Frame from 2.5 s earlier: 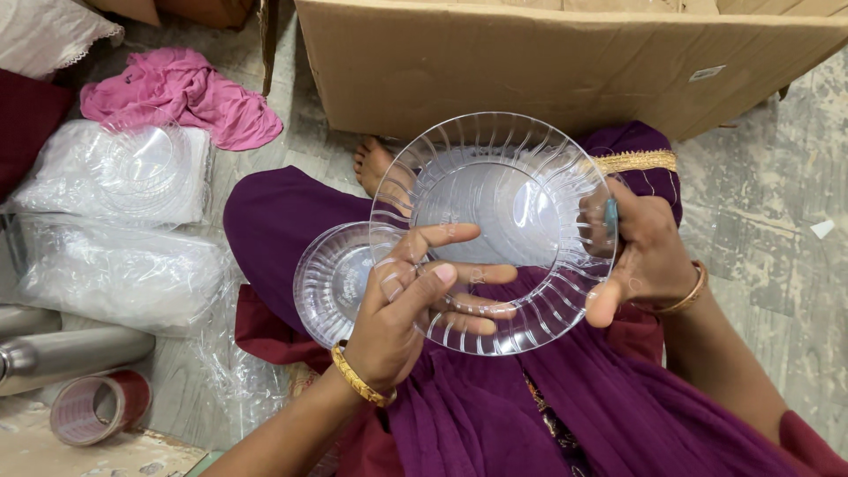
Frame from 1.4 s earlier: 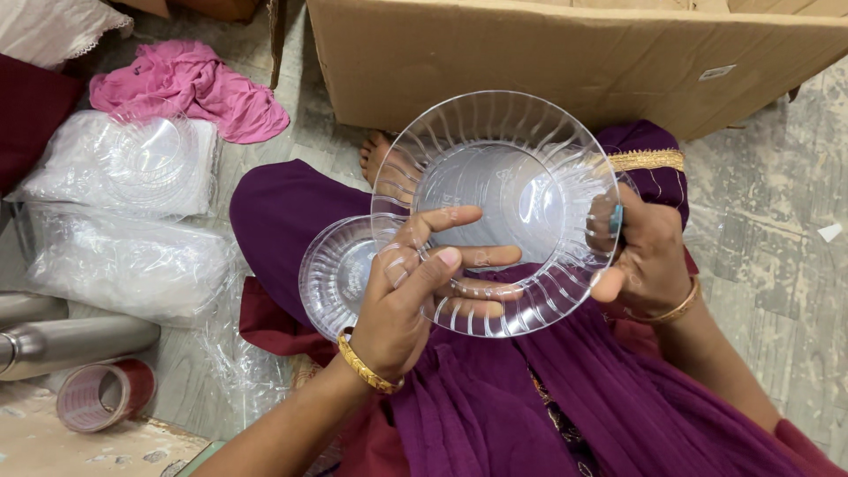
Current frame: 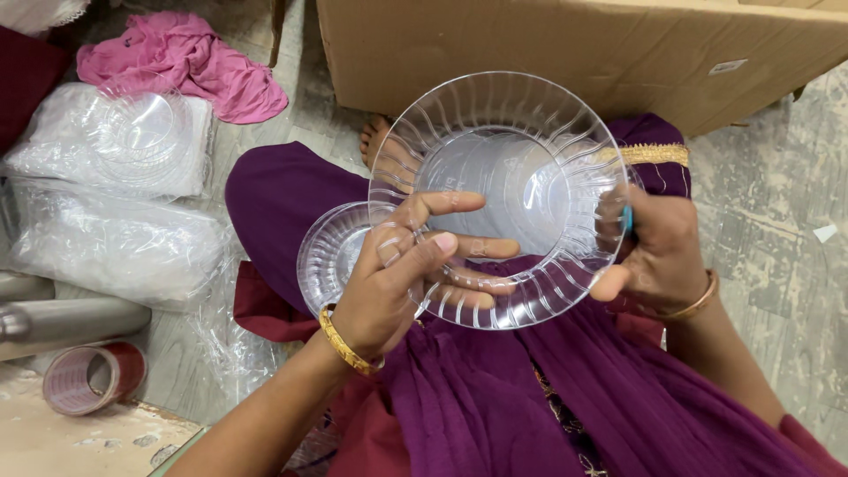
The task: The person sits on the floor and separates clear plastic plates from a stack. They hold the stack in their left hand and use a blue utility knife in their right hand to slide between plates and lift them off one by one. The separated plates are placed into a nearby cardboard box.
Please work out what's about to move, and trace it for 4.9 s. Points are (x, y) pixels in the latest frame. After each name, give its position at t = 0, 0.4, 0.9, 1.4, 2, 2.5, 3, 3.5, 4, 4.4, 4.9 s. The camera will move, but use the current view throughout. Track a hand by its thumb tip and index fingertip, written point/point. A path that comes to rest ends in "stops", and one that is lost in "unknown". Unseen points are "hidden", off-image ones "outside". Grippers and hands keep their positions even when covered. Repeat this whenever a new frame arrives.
blue utility knife: (625, 220) (634, 209) (610, 224) (715, 209) (683, 204) (645, 224) (633, 258) (654, 236) (660, 236) (657, 238) (669, 235)
clear ribbed plastic plate: (498, 201) (510, 215) (494, 175) (581, 157) (585, 192) (543, 194) (527, 195) (554, 215) (558, 212) (556, 204) (555, 200)
left hand: (446, 231)/(472, 203) (455, 238)/(482, 211) (448, 215)/(472, 179) (424, 219)/(417, 157) (332, 223)/(324, 195) (486, 235)/(483, 195) (487, 222)/(508, 209) (508, 236)/(531, 225) (508, 235)/(535, 225) (507, 231)/(531, 220) (509, 230)/(533, 217)
right hand: (594, 299)/(608, 226) (608, 308)/(615, 230) (590, 254)/(592, 234) (682, 173)/(682, 188) (655, 193)/(660, 197) (618, 201)/(623, 200) (636, 252)/(615, 243) (603, 312)/(617, 235) (604, 305)/(629, 242) (618, 301)/(633, 250) (616, 308)/(643, 241)

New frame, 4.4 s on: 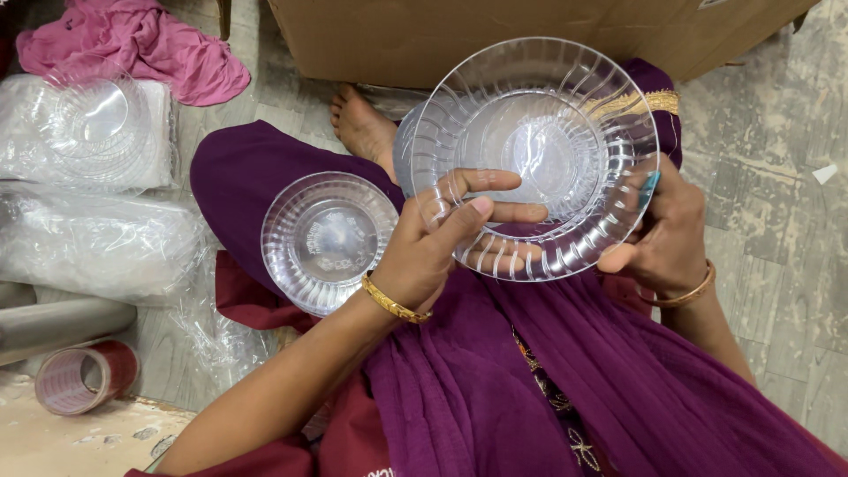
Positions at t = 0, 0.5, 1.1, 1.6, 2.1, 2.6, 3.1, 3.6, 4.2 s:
blue utility knife: (648, 189) (660, 184) (663, 178) (662, 186) (626, 198) (634, 207) (644, 154) (538, 169) (538, 190)
clear ribbed plastic plate: (535, 160) (531, 156) (529, 160) (540, 176) (521, 173) (542, 168) (562, 161) (538, 166) (538, 166)
clear ribbed plastic plate: (331, 241) (331, 241) (331, 241) (331, 241) (331, 241) (331, 241) (337, 237) (328, 220) (392, 186)
left hand: (483, 194)/(511, 180) (485, 192)/(513, 176) (484, 195)/(510, 178) (488, 204)/(518, 193) (473, 207)/(499, 195) (494, 221)/(502, 185) (306, 194)/(299, 174) (272, 163)/(265, 151) (328, 151)/(325, 110)
right hand: (608, 259)/(624, 205) (606, 266)/(633, 194) (609, 260)/(641, 195) (612, 270)/(636, 187) (596, 251)/(608, 170) (612, 186)/(602, 166) (603, 159)/(633, 132) (503, 189)/(512, 151) (492, 177)/(480, 179)

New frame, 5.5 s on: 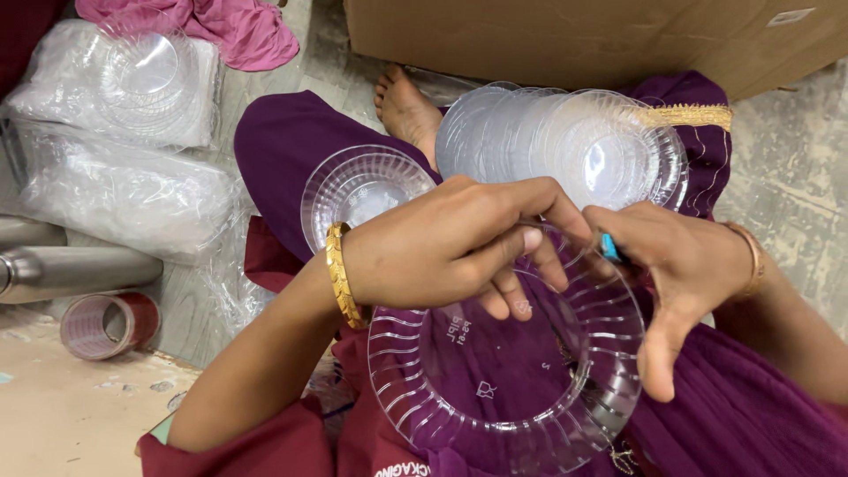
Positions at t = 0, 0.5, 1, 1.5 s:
blue utility knife: (610, 248) (613, 258) (617, 268) (628, 301)
right hand: (675, 394)/(576, 253) (681, 399)/(565, 248) (682, 405)/(577, 243) (658, 412)/(610, 289)

